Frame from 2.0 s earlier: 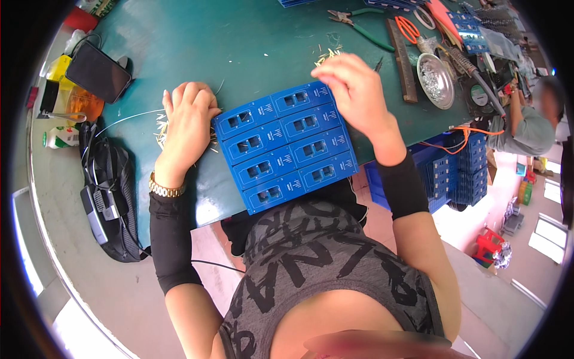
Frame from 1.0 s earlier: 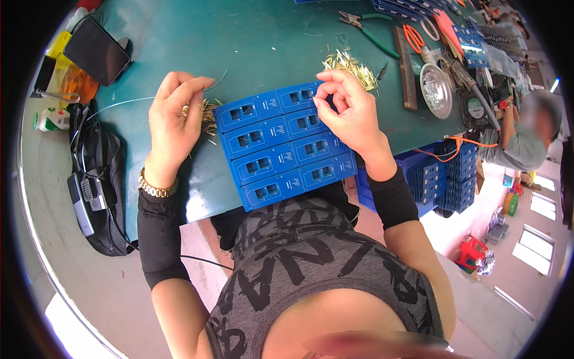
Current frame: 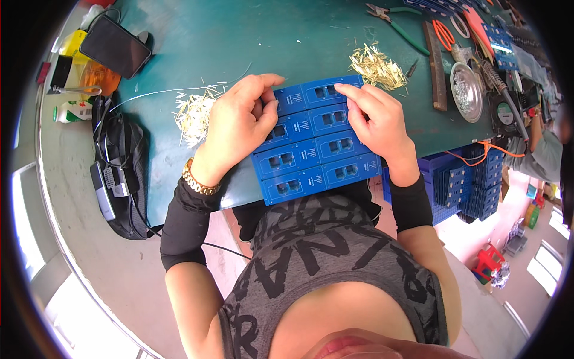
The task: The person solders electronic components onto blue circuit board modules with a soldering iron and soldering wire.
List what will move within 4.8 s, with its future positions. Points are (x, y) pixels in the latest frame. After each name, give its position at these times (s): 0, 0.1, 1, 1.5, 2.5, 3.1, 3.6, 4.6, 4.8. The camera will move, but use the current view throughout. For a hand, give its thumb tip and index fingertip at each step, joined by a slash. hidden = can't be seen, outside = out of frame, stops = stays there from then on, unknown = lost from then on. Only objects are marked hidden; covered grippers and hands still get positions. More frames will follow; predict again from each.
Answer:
small brass contact strip: hidden hidden hidden hidden hidden (321, 68) (304, 91) (271, 102) (273, 102)
small brass contact strip: hidden hidden hidden hidden hidden hidden (216, 69) (263, 98) (264, 98)
left hand: (269, 104)/(278, 83) (268, 105)/(275, 74) (276, 127)/(277, 99) (277, 135)/(279, 107) (205, 81)/(199, 80) (204, 86)/(200, 83) (210, 71)/(210, 67) (258, 99)/(256, 94) (259, 99)/(257, 95)
right hand: (349, 102)/(340, 89) (350, 103)/(341, 88) (352, 42)/(358, 43) (348, 42)/(352, 40) (364, 31)/(363, 25) (326, 69)/(331, 67) (310, 91)/(307, 89) (279, 99)/(276, 97) (280, 98)/(278, 96)

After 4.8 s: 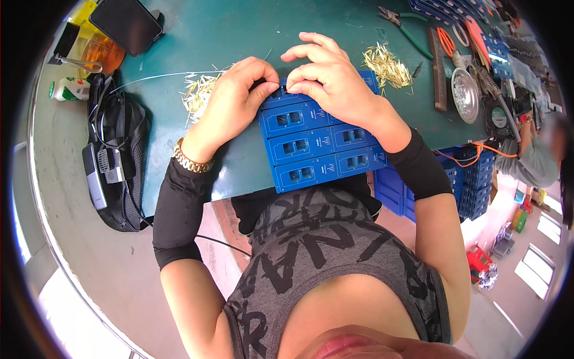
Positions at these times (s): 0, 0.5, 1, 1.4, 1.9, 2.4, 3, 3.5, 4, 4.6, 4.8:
small brass contact strip: (279, 85) (278, 88) (279, 94) (276, 95) (275, 99) hidden hidden hidden hidden hidden hidden
small brass contact strip: hidden hidden hidden hidden hidden hidden (385, 84) (356, 87) (342, 78) (340, 79) hidden
left hand: (274, 85)/(272, 82) (272, 87)/(270, 84) (271, 95)/(273, 90) (268, 95)/(269, 92) (267, 103)/(269, 96) (273, 146)/(272, 93) (225, 66)/(222, 63) (226, 53)/(233, 47) (249, 67)/(257, 55) (268, 84)/(278, 68) (274, 92)/(287, 85)
right hand: (294, 87)/(292, 85) (293, 94)/(291, 90) (310, 99)/(295, 91) (391, 83)/(390, 70) (388, 100)/(389, 94) (378, 91)/(378, 90) (391, 89)/(391, 84) (359, 93)/(363, 76) (347, 83)/(356, 59) (347, 84)/(346, 70) (353, 86)/(343, 81)

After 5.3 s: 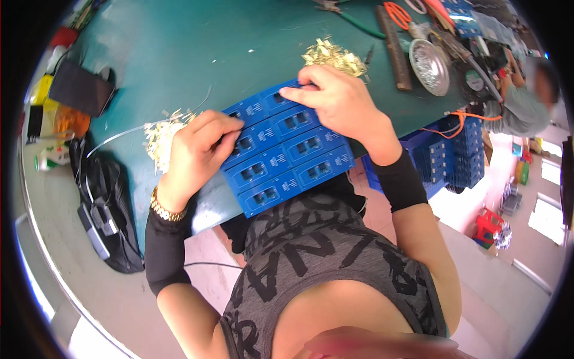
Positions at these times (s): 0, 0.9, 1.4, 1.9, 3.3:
small brass contact strip: hidden (363, 78) (365, 79) (343, 87) (342, 82)
left hand: (233, 133)/(239, 124) (229, 144)/(230, 119) (227, 144)/(227, 119) (236, 147)/(238, 140) (238, 161)/(232, 121)
right hand: (302, 95)/(284, 92) (363, 80)/(368, 79) (370, 82)/(373, 79) (345, 94)/(345, 84) (351, 85)/(351, 78)

